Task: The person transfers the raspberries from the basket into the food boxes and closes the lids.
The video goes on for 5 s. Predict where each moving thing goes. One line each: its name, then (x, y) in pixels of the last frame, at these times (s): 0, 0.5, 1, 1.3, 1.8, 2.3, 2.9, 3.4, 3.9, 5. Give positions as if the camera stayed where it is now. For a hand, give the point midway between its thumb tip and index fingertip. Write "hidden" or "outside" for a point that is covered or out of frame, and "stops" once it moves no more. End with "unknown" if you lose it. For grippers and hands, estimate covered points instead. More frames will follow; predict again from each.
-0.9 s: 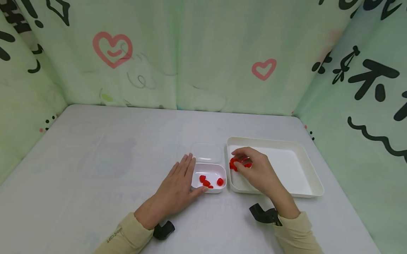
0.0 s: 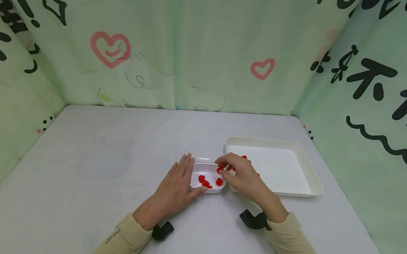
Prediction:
red raspberry: (219, 170) (215, 174) (211, 175) stops
right hand: (224, 167) (219, 171) (223, 167) (227, 164) (242, 157) (248, 156) (254, 157) (256, 161) (256, 170) (258, 171)

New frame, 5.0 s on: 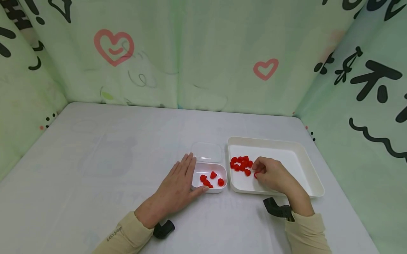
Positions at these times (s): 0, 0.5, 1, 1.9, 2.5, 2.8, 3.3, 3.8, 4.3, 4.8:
red raspberry: (256, 175) (255, 169) (247, 164) (232, 165) (221, 171) (218, 173) (214, 185) stops
right hand: (259, 172) (258, 165) (250, 161) (236, 163) (225, 168) (220, 171) (219, 171) (225, 167) (241, 157) (253, 152)

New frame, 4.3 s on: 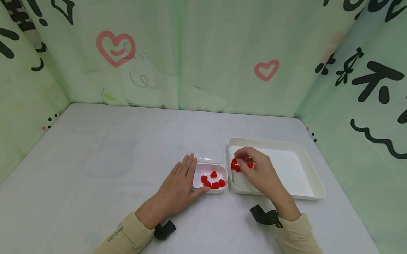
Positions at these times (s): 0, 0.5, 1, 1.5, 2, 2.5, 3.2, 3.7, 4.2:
right hand: (242, 158) (254, 153) (257, 155) (258, 158) (255, 160) (255, 161) (256, 160) (255, 159) (253, 156)

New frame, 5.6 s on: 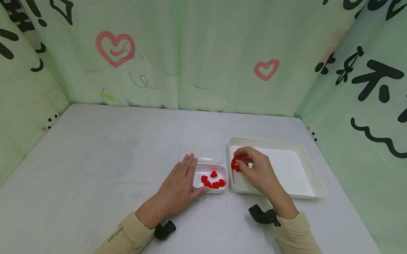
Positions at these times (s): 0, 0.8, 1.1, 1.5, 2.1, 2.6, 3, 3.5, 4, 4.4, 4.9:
red raspberry: (236, 159) (226, 163) (222, 165) (216, 169) (210, 179) stops
right hand: (241, 157) (230, 163) (226, 165) (221, 169) (218, 174) (227, 165) (238, 158) (250, 153) (252, 155) stops

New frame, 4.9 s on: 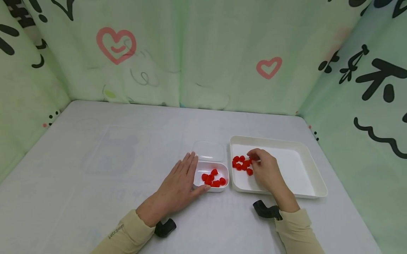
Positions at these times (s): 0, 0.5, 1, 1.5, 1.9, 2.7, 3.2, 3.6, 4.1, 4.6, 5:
red raspberry: (251, 161) (252, 160) (251, 156) (245, 154) (241, 155) (226, 161) (221, 166) (217, 172) (218, 176) stops
right hand: (255, 157) (256, 156) (255, 153) (250, 151) (246, 153) (231, 161) (225, 166) (222, 169) (226, 166) (237, 158) (244, 155)

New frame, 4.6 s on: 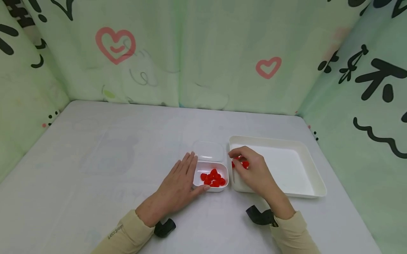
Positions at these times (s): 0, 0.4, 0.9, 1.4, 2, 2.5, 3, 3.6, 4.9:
red raspberry: (246, 163) (246, 163) (246, 163) (246, 163) (246, 163) (246, 163) (246, 162) (248, 161) (240, 155)
right hand: (236, 158) (244, 154) (251, 153) (253, 156) (251, 159) (251, 159) (252, 159) (253, 158) (247, 153)

